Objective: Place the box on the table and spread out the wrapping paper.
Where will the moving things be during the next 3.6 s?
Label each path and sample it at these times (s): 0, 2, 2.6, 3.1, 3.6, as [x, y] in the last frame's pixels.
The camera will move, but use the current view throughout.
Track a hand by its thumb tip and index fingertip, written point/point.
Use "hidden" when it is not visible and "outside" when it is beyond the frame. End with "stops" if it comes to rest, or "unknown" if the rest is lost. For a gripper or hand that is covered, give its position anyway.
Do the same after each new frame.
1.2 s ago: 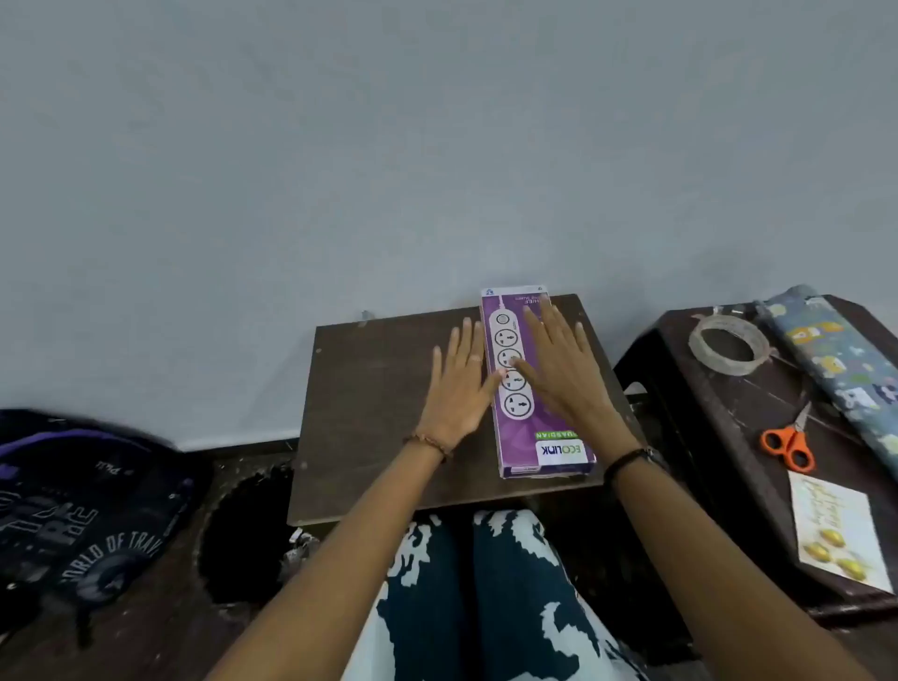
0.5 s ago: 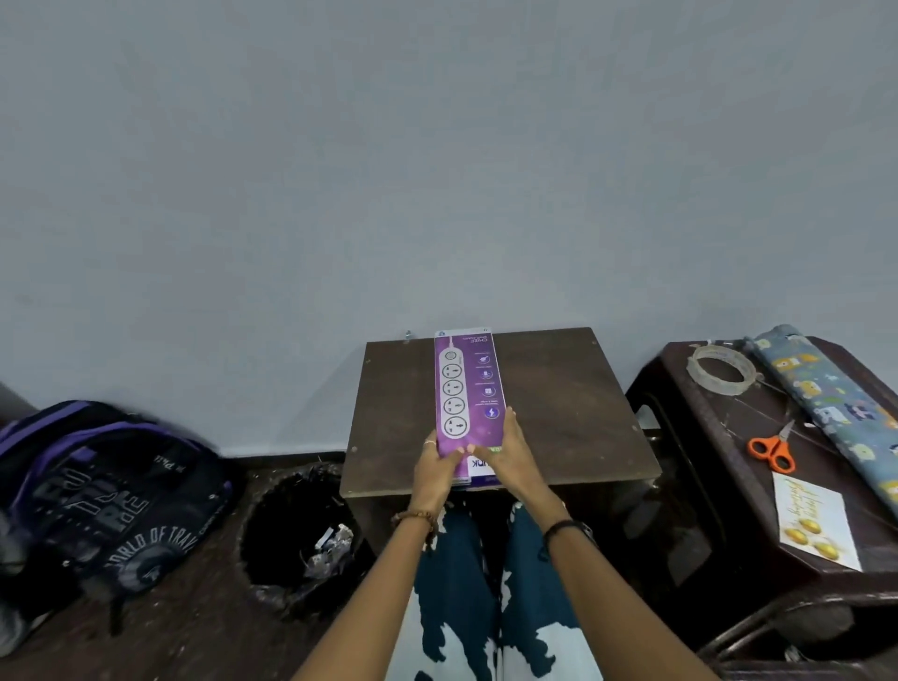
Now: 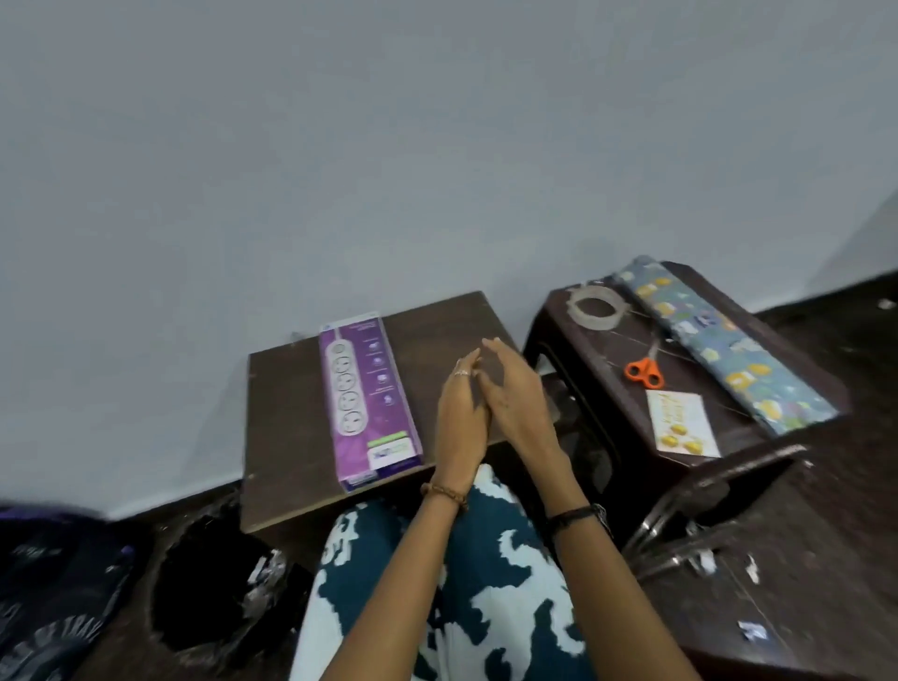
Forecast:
blue animal-print wrapping paper: [723, 345] [499, 332] [438, 377] [404, 415] [402, 427]
roll of clear tape: [596, 306] [596, 306] [596, 306] [596, 306] [484, 334]
left hand: [482, 379]/[478, 348] [382, 289]/[420, 276] [342, 315]/[332, 273] [281, 371]/[282, 349] [475, 404]/[448, 359]
right hand: [479, 371]/[484, 339] [443, 367]/[425, 336] [559, 361]/[538, 344] [493, 401]/[489, 393] [477, 352]/[475, 346]

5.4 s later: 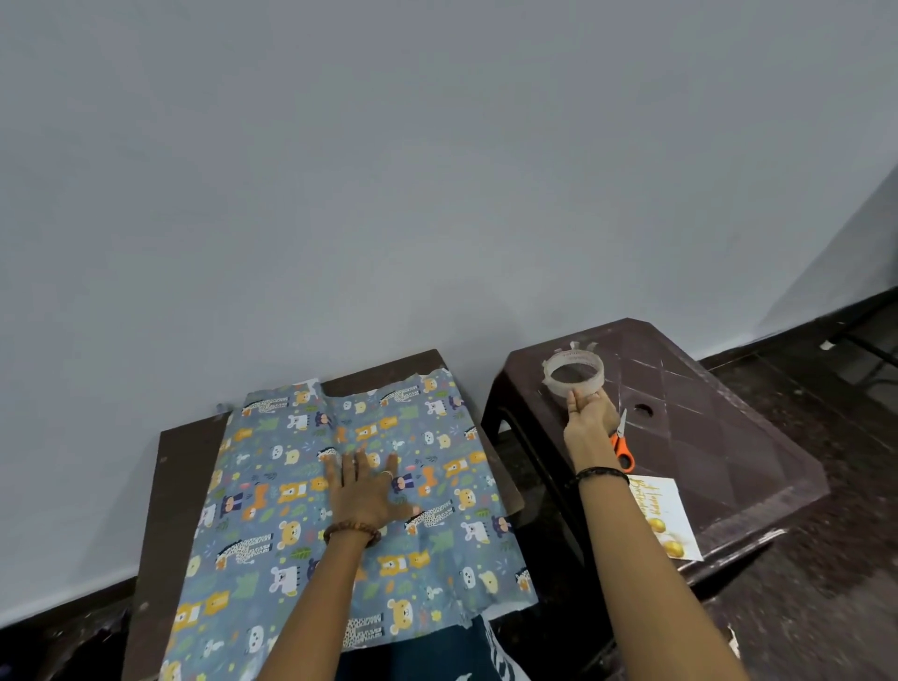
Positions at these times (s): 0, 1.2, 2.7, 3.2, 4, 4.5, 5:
purple power strip box: [296, 587] [296, 587] [296, 587] [296, 587] [313, 577] [283, 597] [181, 659]
blue animal-print wrapping paper: [344, 513] [341, 528] [282, 519] [280, 495] [276, 465] [266, 462] [311, 367]
left hand: [418, 502]/[390, 446] [410, 507]/[378, 450] [241, 319]/[250, 285] unknown
right hand: [587, 404]/[587, 381] [490, 402]/[486, 404] [318, 411]/[310, 405] unknown

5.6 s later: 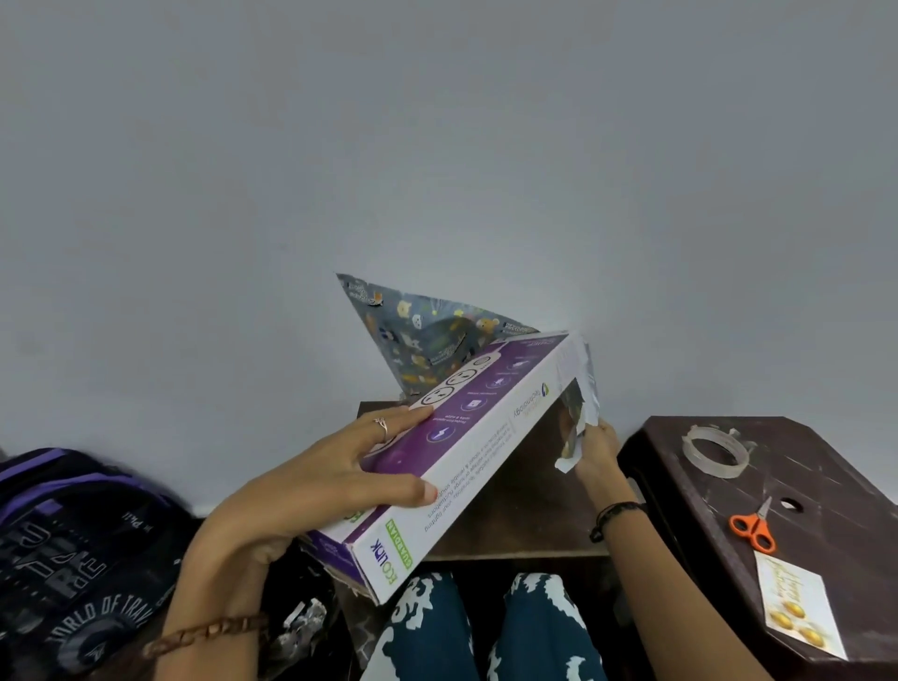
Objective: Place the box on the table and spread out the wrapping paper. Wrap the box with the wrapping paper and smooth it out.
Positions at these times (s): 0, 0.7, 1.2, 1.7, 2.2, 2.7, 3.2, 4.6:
purple power strip box: [460, 442] [509, 392] [469, 415] [469, 457] [473, 465] [491, 483] [493, 503] [468, 501]
blue animal-print wrapping paper: [442, 337] [443, 334] [463, 410] [489, 513] [473, 542] [477, 552] [465, 600] [470, 578]
left hand: [431, 495]/[445, 397] [522, 439]/[489, 355] [504, 457]/[468, 397] [471, 513]/[459, 451] [457, 519]/[461, 460] [449, 534]/[471, 477] [448, 544]/[461, 485] [471, 418]/[472, 422]
right hand: [576, 416]/[570, 413] [562, 469]/[572, 459] unknown

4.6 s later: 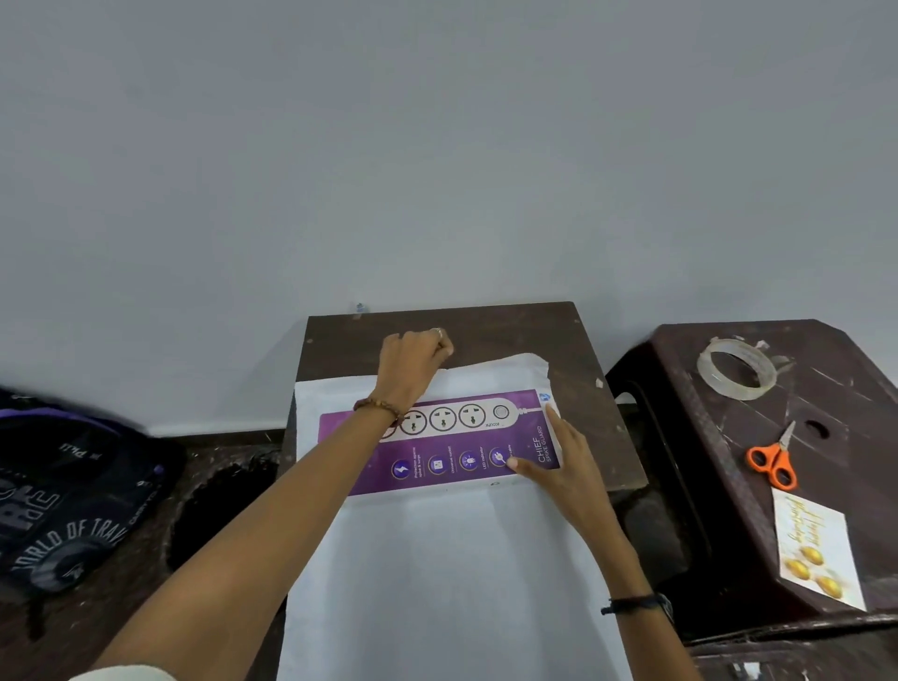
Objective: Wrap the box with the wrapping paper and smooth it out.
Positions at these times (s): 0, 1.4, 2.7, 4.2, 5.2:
purple power strip box: [442, 444] [461, 406] [380, 438] [463, 421] [454, 429]
blue animal-print wrapping paper: [446, 527] [447, 493] [436, 510] [457, 513] [451, 515]
left hand: [444, 342]/[446, 346] [448, 323]/[455, 324] [445, 482]/[459, 459] [434, 494]/[459, 436] [443, 444]/[470, 403]
right hand: [507, 454]/[541, 407] [489, 430]/[500, 381] [483, 459]/[462, 440] [497, 381]/[474, 373] [488, 373]/[473, 364]

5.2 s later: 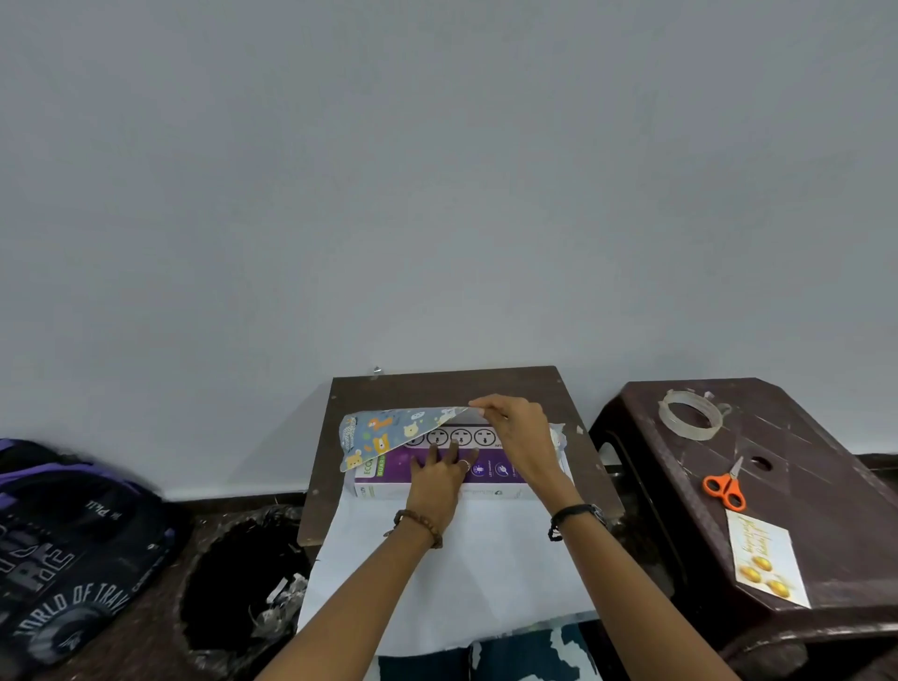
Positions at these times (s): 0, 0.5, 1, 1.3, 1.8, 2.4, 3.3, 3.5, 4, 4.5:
purple power strip box: [457, 465] hidden hidden hidden hidden hidden hidden hidden [453, 489] [456, 476]
left hand: [448, 477]/[470, 442] [462, 540]/[473, 499] [464, 540]/[470, 558] [468, 554]/[465, 562] [471, 549]/[467, 539] [437, 481]/[442, 446] [438, 522]/[448, 450] [439, 486]/[447, 452] [427, 492]/[422, 445] [445, 536]/[448, 469]
right hand: [484, 407]/[472, 401] [493, 476]/[474, 474] [476, 508]/[478, 491] [467, 469]/[462, 446] [472, 492]/[466, 460] [481, 506]/[473, 463] [535, 494]/[594, 473] [536, 481]/[586, 478] [530, 482]/[578, 475] [531, 485]/[578, 476]

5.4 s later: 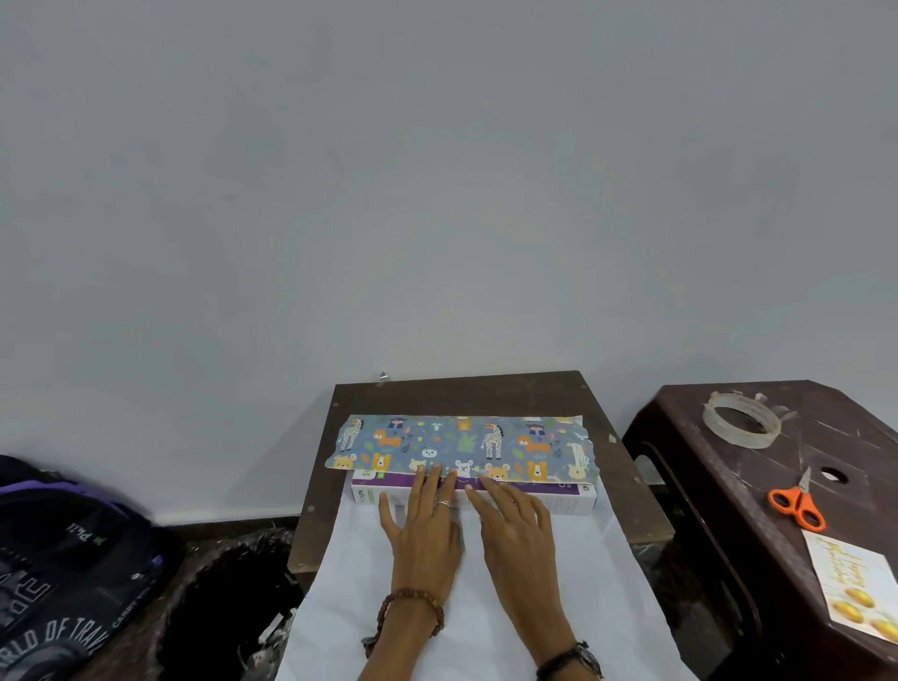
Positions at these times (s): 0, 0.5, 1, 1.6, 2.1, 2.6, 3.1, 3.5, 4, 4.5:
blue animal-print wrapping paper: [470, 534] [471, 533] [472, 533] [473, 530] [473, 530] [471, 524] [471, 519] [470, 522] [468, 518] [470, 514]
left hand: [438, 494]/[441, 479] [454, 526]/[452, 480] [467, 528]/[462, 487] [458, 544]/[473, 537] [466, 553]/[466, 559] [463, 547]/[466, 558] [483, 547]/[468, 522] [405, 528]/[361, 510] [466, 554]/[475, 512] [448, 535]/[396, 501]

